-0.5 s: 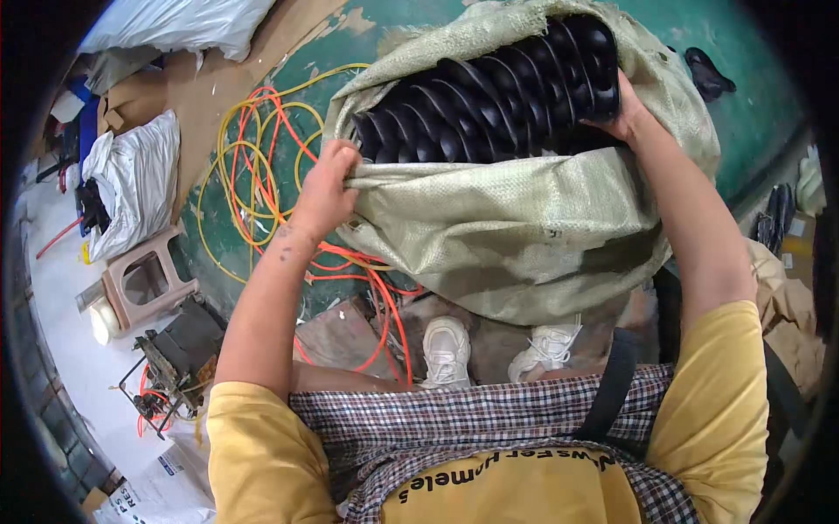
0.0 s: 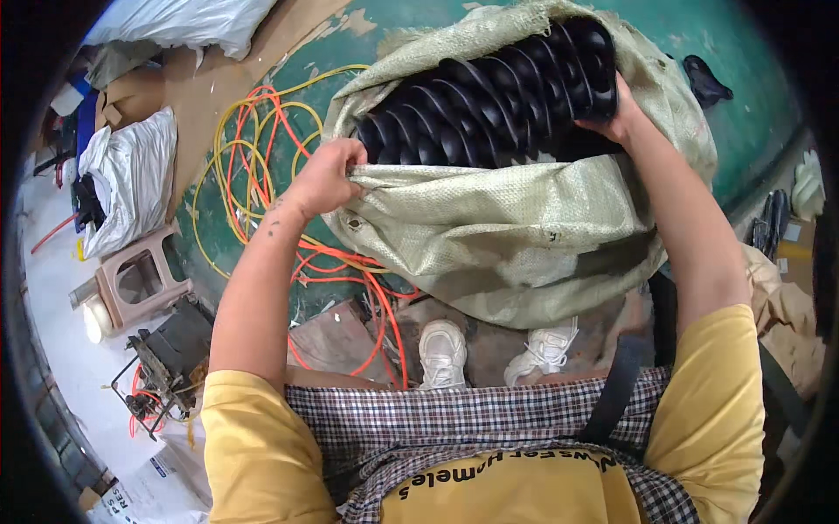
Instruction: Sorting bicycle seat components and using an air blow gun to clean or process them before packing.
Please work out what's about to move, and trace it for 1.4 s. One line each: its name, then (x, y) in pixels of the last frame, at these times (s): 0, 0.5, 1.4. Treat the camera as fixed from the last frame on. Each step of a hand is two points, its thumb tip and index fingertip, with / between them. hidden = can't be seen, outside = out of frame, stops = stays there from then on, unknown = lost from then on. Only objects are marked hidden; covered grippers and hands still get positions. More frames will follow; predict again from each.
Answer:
stack of black bicycle seat shells: (490, 101) (484, 87) (469, 85)
right hand: (596, 62)/(569, 70) (592, 49)/(568, 58) (574, 43)/(549, 50)

